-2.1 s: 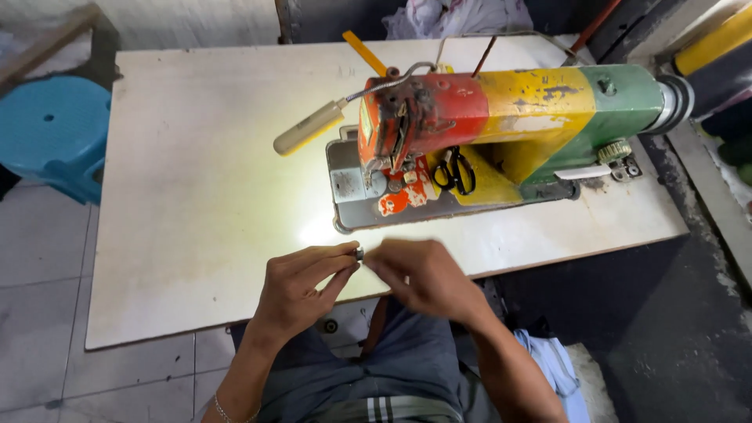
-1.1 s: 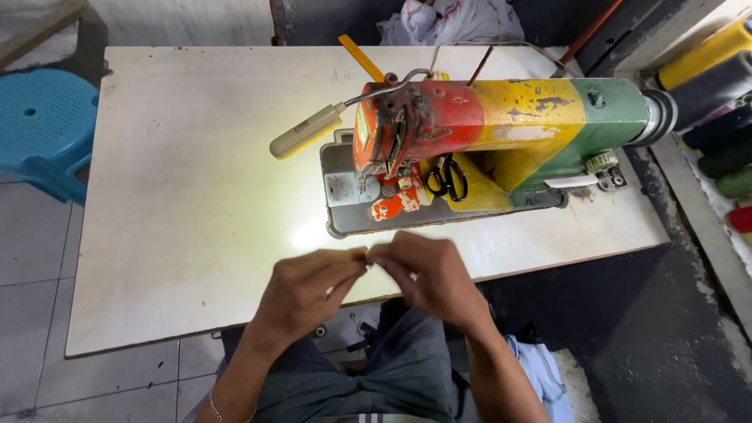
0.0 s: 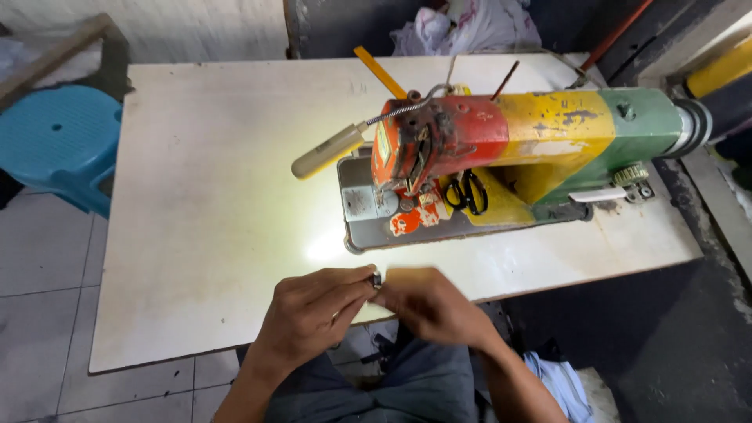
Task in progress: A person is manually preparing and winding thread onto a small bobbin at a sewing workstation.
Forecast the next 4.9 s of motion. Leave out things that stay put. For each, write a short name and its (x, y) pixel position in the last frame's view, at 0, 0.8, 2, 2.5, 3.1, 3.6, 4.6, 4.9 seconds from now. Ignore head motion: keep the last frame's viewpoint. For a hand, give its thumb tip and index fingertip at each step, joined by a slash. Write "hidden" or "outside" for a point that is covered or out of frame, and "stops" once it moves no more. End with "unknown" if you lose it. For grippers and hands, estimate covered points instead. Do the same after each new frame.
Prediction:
small metal bobbin: (376, 280) (368, 266) (390, 275) (361, 252) (371, 263) (364, 264) (360, 224) (359, 222)
left hand: (369, 288)/(368, 287) (363, 277)/(366, 277) (381, 283)/(382, 281) (355, 262)/(363, 265) (363, 271)/(368, 274) (359, 274)/(363, 273) (357, 230)/(358, 214) (357, 226)/(362, 213)
right hand: (378, 301)/(383, 310) (377, 294)/(375, 297) (389, 248)/(386, 246) (375, 277)/(372, 274) (382, 285)/(384, 294) (371, 282)/(372, 285) (364, 236)/(362, 238) (364, 236)/(362, 235)

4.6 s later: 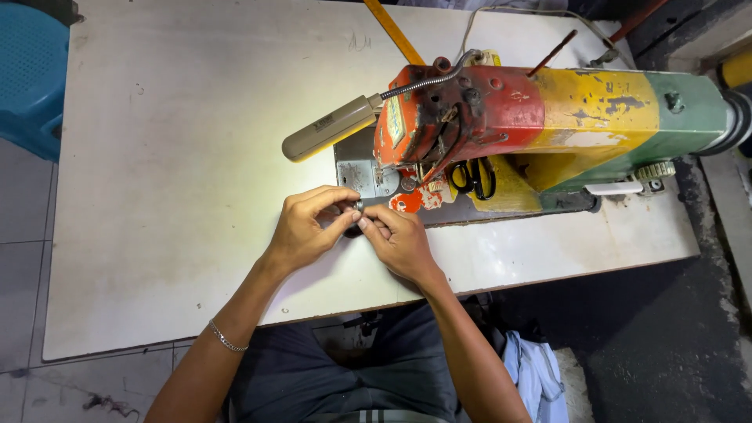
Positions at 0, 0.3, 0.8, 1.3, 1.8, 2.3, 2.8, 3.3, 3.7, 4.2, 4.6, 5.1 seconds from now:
small metal bobbin: (358, 207) (358, 203) (358, 221) (395, 245) (361, 274) (377, 255) (381, 261) (367, 248) (372, 253) (370, 254) (380, 253) (376, 261)
left hand: (355, 213)/(358, 195) (355, 208)/(362, 194) (355, 226)/(359, 214) (389, 259)/(393, 249) (365, 294)/(361, 285) (372, 269)/(375, 265) (377, 268)/(373, 275) (361, 257)/(361, 263) (363, 258)/(366, 267) (361, 262)/(361, 268) (368, 265)/(374, 268) (365, 270)/(373, 273)
right hand: (362, 220)/(360, 222) (362, 220)/(360, 218) (366, 235)/(361, 233) (404, 281)/(396, 286) (381, 276)/(390, 290) (381, 275)/(392, 285) (383, 236)/(375, 240) (381, 258)/(376, 265) (373, 241)/(372, 243) (382, 245)/(382, 252) (381, 248)/(395, 257) (387, 237)/(395, 251)

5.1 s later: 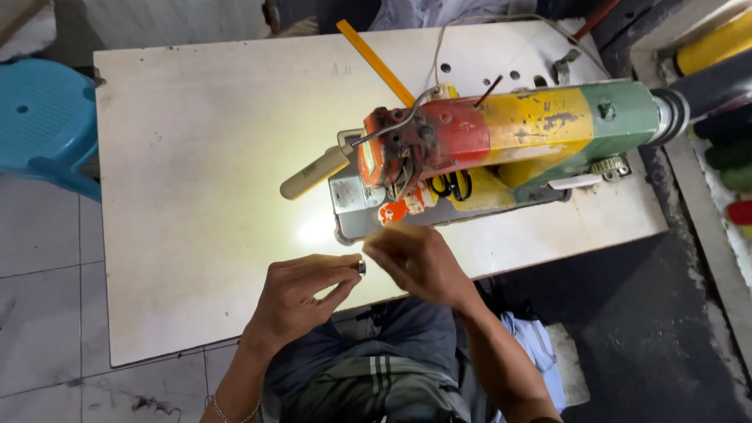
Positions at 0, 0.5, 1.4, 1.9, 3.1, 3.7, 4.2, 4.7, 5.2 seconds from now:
small metal bobbin: (361, 268) (356, 253) (363, 256) (372, 265) (353, 250) (359, 242) (368, 257) (344, 235) (357, 250)
left hand: (353, 275)/(358, 278) (349, 262)/(352, 266) (360, 264)/(359, 266) (370, 272)/(369, 276) (347, 256)/(348, 264) (355, 253)/(355, 256) (361, 263)/(363, 270) (341, 243)/(341, 247) (352, 259)/(351, 269)
right hand: (367, 249)/(376, 259) (367, 266)/(375, 278) (367, 278)/(371, 288) (374, 243)/(374, 247) (358, 271)/(364, 282) (361, 272)/(362, 281) (370, 235)/(370, 247) (350, 267)/(354, 269) (358, 230)/(356, 234)

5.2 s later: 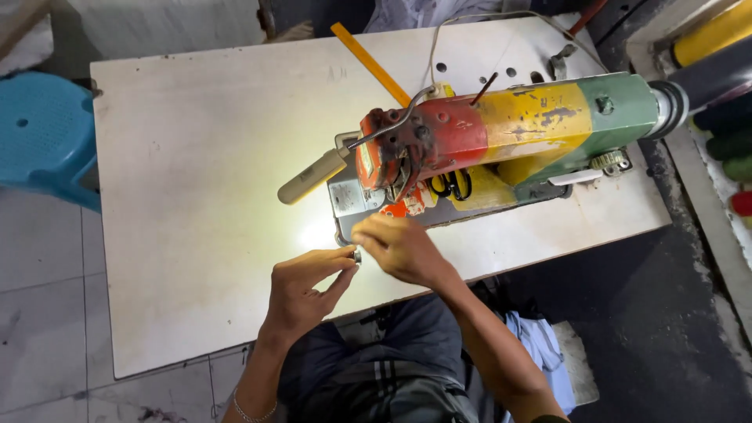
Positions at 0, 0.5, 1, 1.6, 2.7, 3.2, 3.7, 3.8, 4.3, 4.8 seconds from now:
small metal bobbin: (356, 255) (352, 255) (364, 258) (365, 264) (361, 261) (374, 268) (384, 272) (376, 266) (378, 275) (372, 274)
left hand: (351, 264)/(350, 275) (348, 264)/(349, 270) (359, 270)/(358, 271) (362, 271)/(359, 273) (358, 271)/(355, 270) (370, 278)/(368, 276) (380, 281)/(377, 280) (372, 276)/(371, 272) (373, 283)/(371, 282) (366, 285)/(364, 284)
right hand: (356, 235)/(355, 239) (363, 273)/(370, 286) (362, 243)/(358, 248) (370, 237)/(370, 244) (370, 294)/(365, 295) (376, 286)/(398, 298) (390, 266)/(383, 274) (382, 299)/(383, 301) (381, 271)/(390, 282) (385, 254)/(377, 252)

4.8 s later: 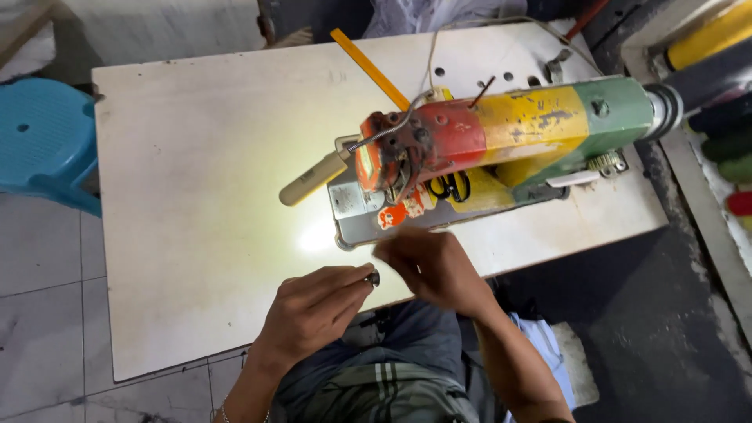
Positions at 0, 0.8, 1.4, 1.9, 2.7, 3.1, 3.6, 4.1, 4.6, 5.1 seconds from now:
small metal bobbin: (374, 277) (358, 265) (367, 268) (374, 281) (360, 271) (371, 275) (351, 268) (359, 275) (374, 282) (387, 297)
left hand: (367, 289)/(366, 287) (356, 276)/(354, 274) (361, 276)/(360, 274) (371, 292)/(365, 287) (358, 280)/(354, 279) (369, 284)/(364, 284) (347, 280)/(348, 277) (355, 286)/(357, 289) (367, 292)/(369, 294) (379, 303)/(382, 304)
right hand: (386, 258)/(378, 256) (390, 297)/(381, 300) (400, 284)/(389, 286) (381, 256)/(378, 258) (376, 274)/(389, 290) (376, 242)/(386, 253) (377, 292)/(369, 291) (375, 266)/(379, 276) (389, 259)/(392, 268) (402, 244)/(403, 248)

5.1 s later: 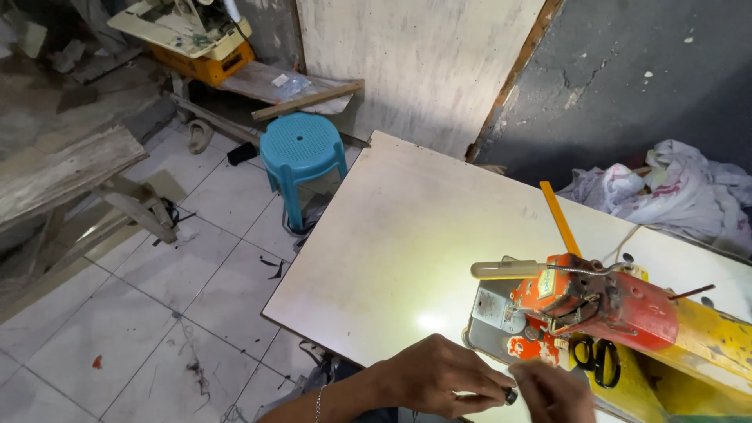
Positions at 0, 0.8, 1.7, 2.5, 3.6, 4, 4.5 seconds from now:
small metal bobbin: (510, 396) (509, 398) (513, 396) (502, 374) (506, 387) (506, 391) (505, 403)
left hand: (497, 396)/(503, 397) (498, 400)/(504, 398) (501, 395)/(505, 394) (496, 385)/(498, 381) (493, 382)/(500, 385) (494, 395)/(500, 393) (494, 398)/(497, 397)
right hand: (524, 369)/(521, 375) (533, 384)/(521, 392) (520, 390)/(520, 408) (491, 398)/(487, 396) (513, 392)/(507, 403) (510, 386)/(504, 390) (506, 387)/(502, 393)

